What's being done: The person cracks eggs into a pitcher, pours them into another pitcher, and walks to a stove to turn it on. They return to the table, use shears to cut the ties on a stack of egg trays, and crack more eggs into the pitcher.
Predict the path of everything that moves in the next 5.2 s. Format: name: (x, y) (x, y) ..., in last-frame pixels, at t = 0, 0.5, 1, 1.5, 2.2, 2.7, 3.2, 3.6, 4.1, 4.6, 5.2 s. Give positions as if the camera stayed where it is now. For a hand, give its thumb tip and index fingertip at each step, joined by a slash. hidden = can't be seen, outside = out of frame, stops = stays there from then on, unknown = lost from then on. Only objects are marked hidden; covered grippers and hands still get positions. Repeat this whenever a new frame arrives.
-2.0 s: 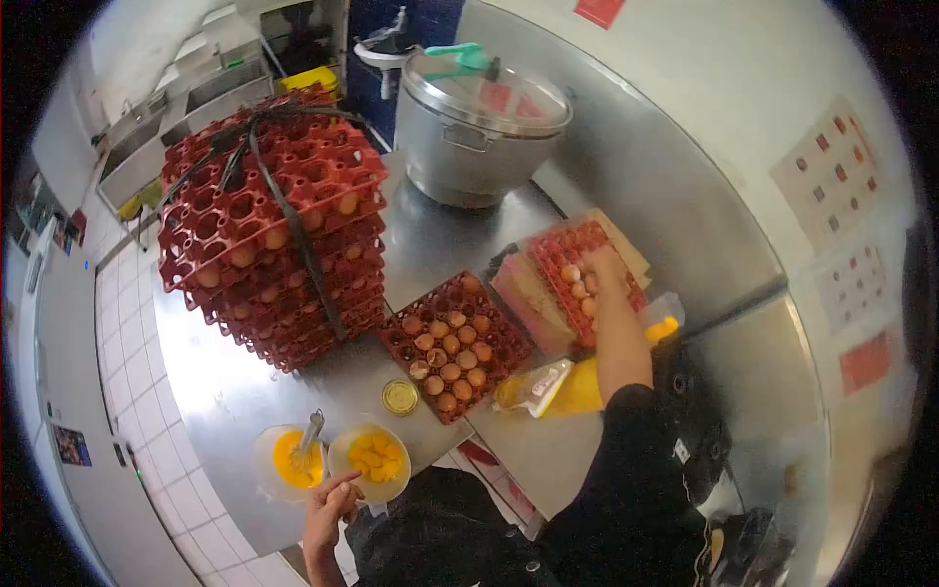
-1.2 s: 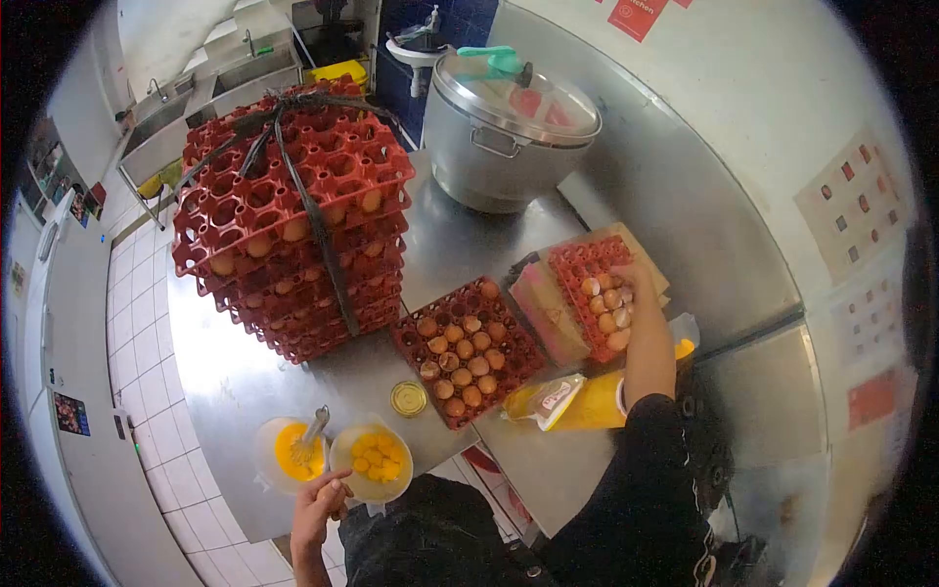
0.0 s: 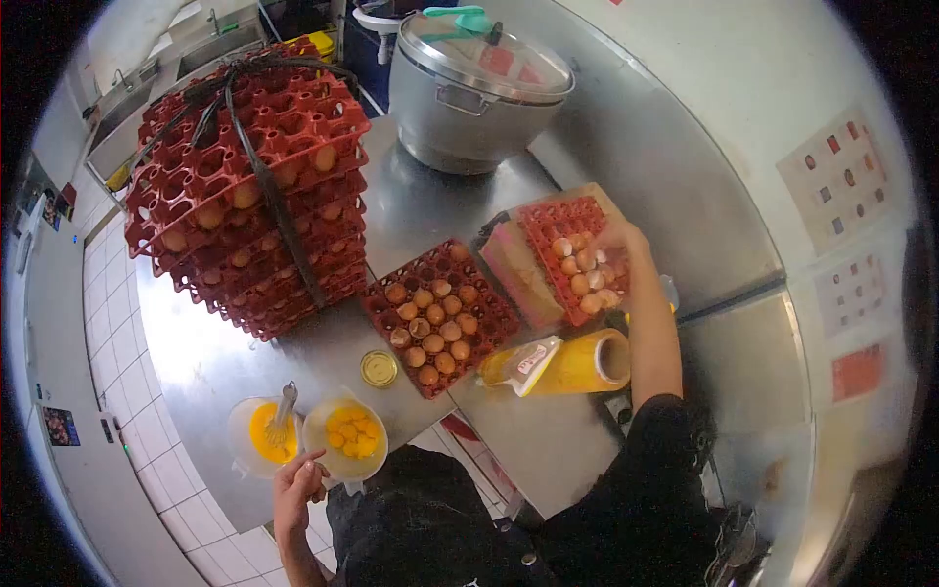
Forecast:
brown egg: hidden hidden hidden hidden (319, 453) (335, 455) (333, 455) (337, 445) (347, 443) (345, 439) hidden
brown egg: hidden hidden hidden hidden (563, 279) (358, 432) (355, 433) (371, 442) (376, 435) (373, 432) hidden
left hand: (309, 461)/(322, 453) (303, 467)/(314, 459) (292, 469)/(304, 461) (292, 472)/(304, 464) (298, 449)/(322, 430) (307, 446)/(338, 432) (319, 447)/(336, 428) (334, 459)/(343, 426) (336, 465)/(345, 418) (347, 456)/(344, 414) (449, 284)/(430, 270)
right hand: (599, 231)/(602, 233) (596, 221)/(608, 221) (583, 235)/(593, 228) (585, 233)/(592, 227) (552, 303)/(542, 269) (361, 442)/(355, 410) (359, 441)/(352, 420) (347, 450)/(355, 435) (354, 450)/(351, 429) (348, 440)/(359, 426) (499, 482)/(504, 476)

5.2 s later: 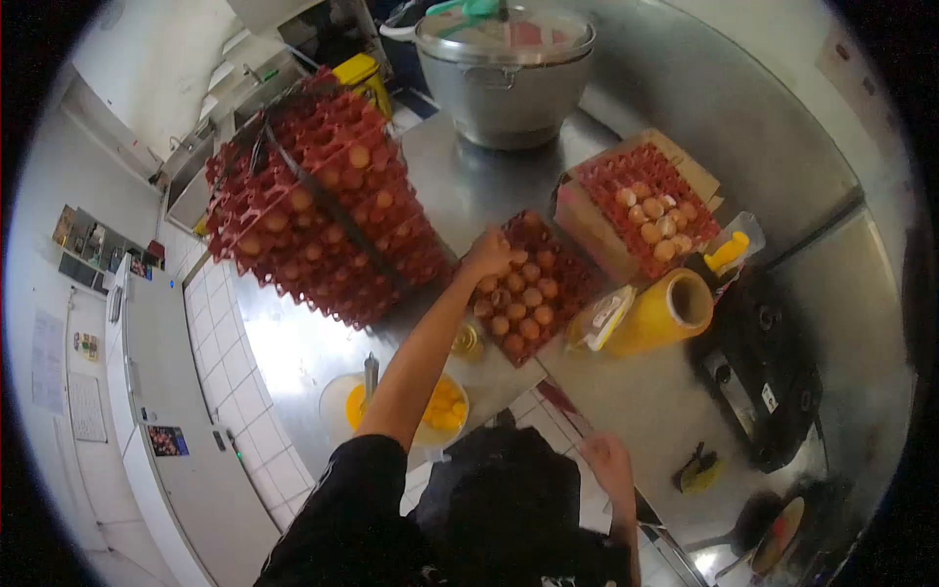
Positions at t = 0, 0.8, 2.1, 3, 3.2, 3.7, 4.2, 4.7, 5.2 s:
clear plastic pitcher: (440, 408) (440, 408) (440, 408) (360, 458) (349, 447) (332, 437) (327, 437) (312, 436) (301, 436)
brown egg: hidden hidden (320, 489) (281, 489) (278, 491) (266, 486) (263, 477) stops
brown egg: (531, 220) hidden (313, 509) (279, 507) (276, 509) (266, 504) (264, 495) stops
left hand: (517, 249)/(499, 240) (538, 218)/(536, 202) (303, 491)/(331, 477) (268, 493)/(291, 482) (268, 494)/(288, 483) (255, 489)/(275, 478) (251, 480)/(275, 469) stops
right hand: (584, 447)/(591, 442) (612, 512)/(617, 509) (437, 459)/(467, 439) (390, 465)/(391, 444) (372, 453)/(372, 431) (352, 439)/(345, 419) (347, 441)/(339, 420) (334, 442)/(320, 422) (323, 443)/(305, 424)

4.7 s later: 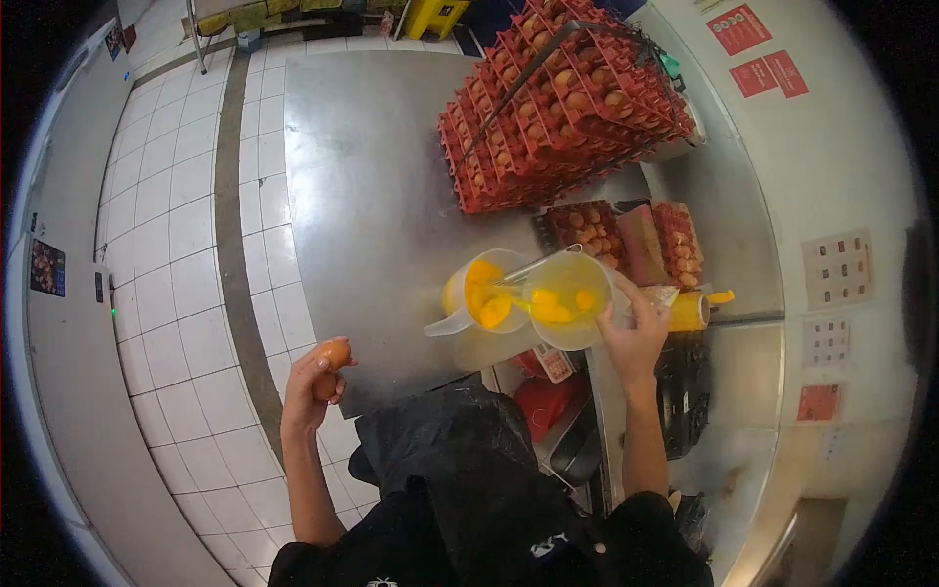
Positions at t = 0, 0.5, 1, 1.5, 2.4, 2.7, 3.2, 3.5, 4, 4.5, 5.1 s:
clear plastic pitcher: (572, 299) (582, 295) (596, 291) (569, 303) (561, 305) stops
brown egg: (335, 354) (331, 349) (330, 348) (335, 354) (539, 384) (585, 359) (649, 309) (606, 316) (623, 306) (606, 320) (603, 318)
brown egg: (324, 386) (322, 381) (321, 381) (327, 387) hidden hidden (587, 318) stops
left hand: (325, 354)/(345, 342) (322, 350)/(343, 338) (322, 351)/(341, 337) (325, 356)/(343, 341) (546, 388)/(537, 384) (593, 355)/(576, 359) (580, 292)/(585, 306) (580, 288)/(586, 300) (576, 292)/(587, 300) (593, 324)/(586, 302) (577, 324)/(566, 304)
right hand: (609, 310)/(620, 286) (616, 307)/(627, 282) (631, 312)/(641, 281) (606, 324)/(623, 306) (564, 396)/(583, 365) (585, 371)/(596, 341) (644, 316)/(655, 297) (600, 328)/(610, 304) (615, 317)/(630, 294) (595, 323)/(589, 306) (598, 324)/(589, 305)

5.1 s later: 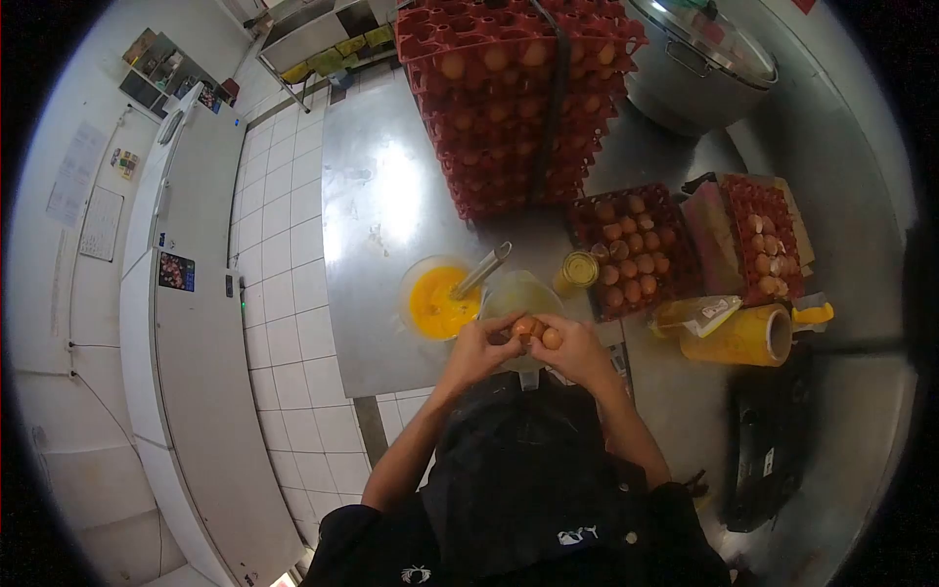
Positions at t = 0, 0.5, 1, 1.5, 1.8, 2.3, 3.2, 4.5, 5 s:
brown egg: (552, 338) (559, 334) (592, 347) (646, 444) (639, 453) (634, 366) (624, 405) hidden (689, 503)
brown egg: (527, 329) (523, 320) (552, 318) (691, 270) (691, 272) (690, 276) hidden hidden hidden
left hand: (521, 341)/(520, 316) (512, 338)/(528, 305) (562, 334)/(560, 305) (681, 284)/(695, 264) (670, 288)/(676, 277) (573, 44)/(575, 9) (637, 371)/(639, 394) (653, 526)/(650, 527) (683, 513)/(694, 498)
right hand: (533, 344)/(537, 318) (552, 341)/(546, 308) (572, 351)/(585, 309) (636, 437)/(653, 424) (624, 445)/(643, 434) (622, 369)/(635, 356) (614, 411)/(659, 389) unknown

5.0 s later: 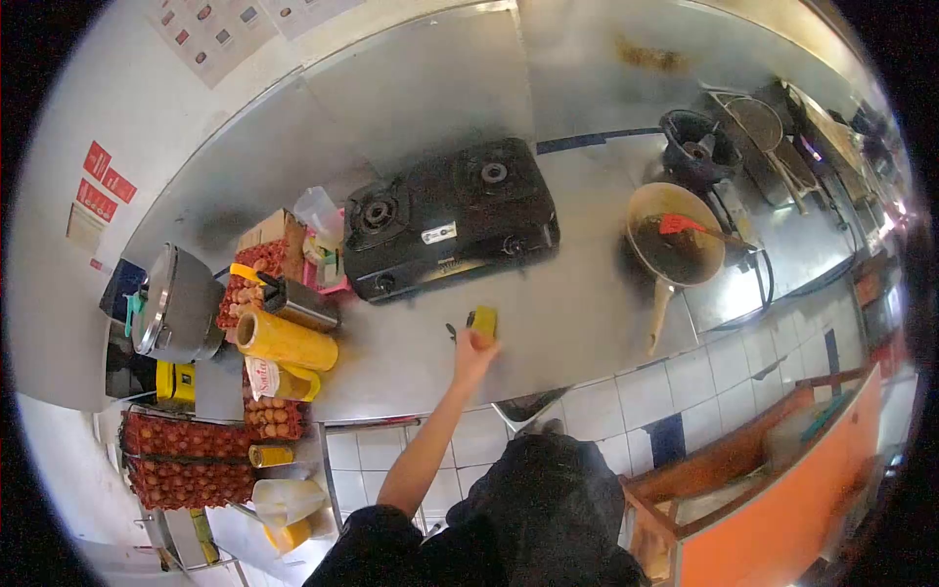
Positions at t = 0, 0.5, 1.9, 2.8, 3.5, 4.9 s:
brown egg: (481, 339) (457, 285) hidden hidden hidden hidden
left hand: (495, 344)/(478, 333) (468, 286)/(437, 282) (808, 289)/(801, 269) (835, 232)/(827, 230) (854, 250)/(845, 247) (848, 305)/(841, 305)
right hand: (646, 486)/(650, 480) (589, 537)/(590, 538) (790, 462)/(792, 465) (821, 380)/(817, 385) (866, 381)/(868, 385) (851, 418)/(849, 420)

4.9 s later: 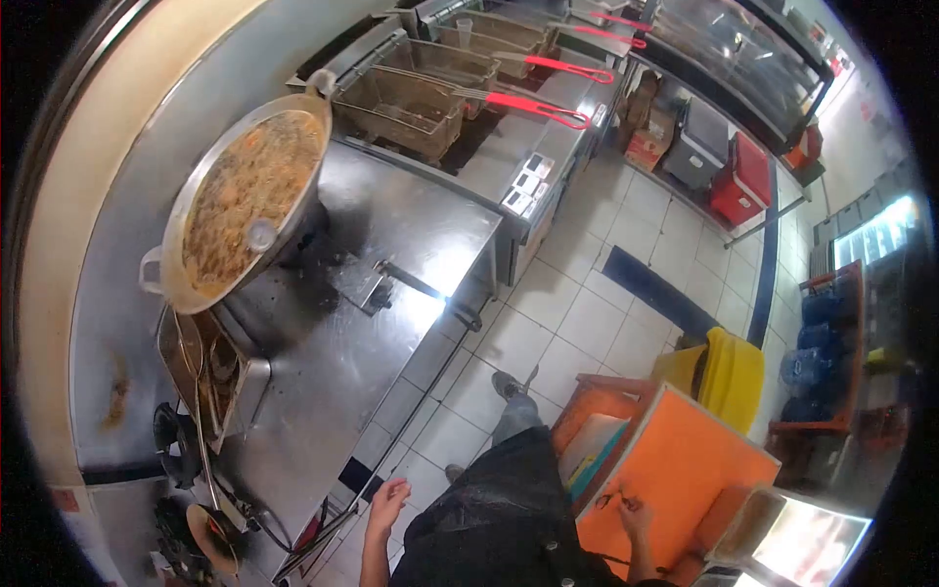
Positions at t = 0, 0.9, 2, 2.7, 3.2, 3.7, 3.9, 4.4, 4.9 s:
dark-handled shears: (612, 499) (390, 455) outside outside outside outside outside hidden hidden
left hand: (408, 487)/(404, 481) (363, 447)/(379, 439) outside outside outside unknown
right hand: (623, 496)/(626, 492) (396, 364)/(402, 367) (344, 464)/(346, 473) outside outside outside outside unknown

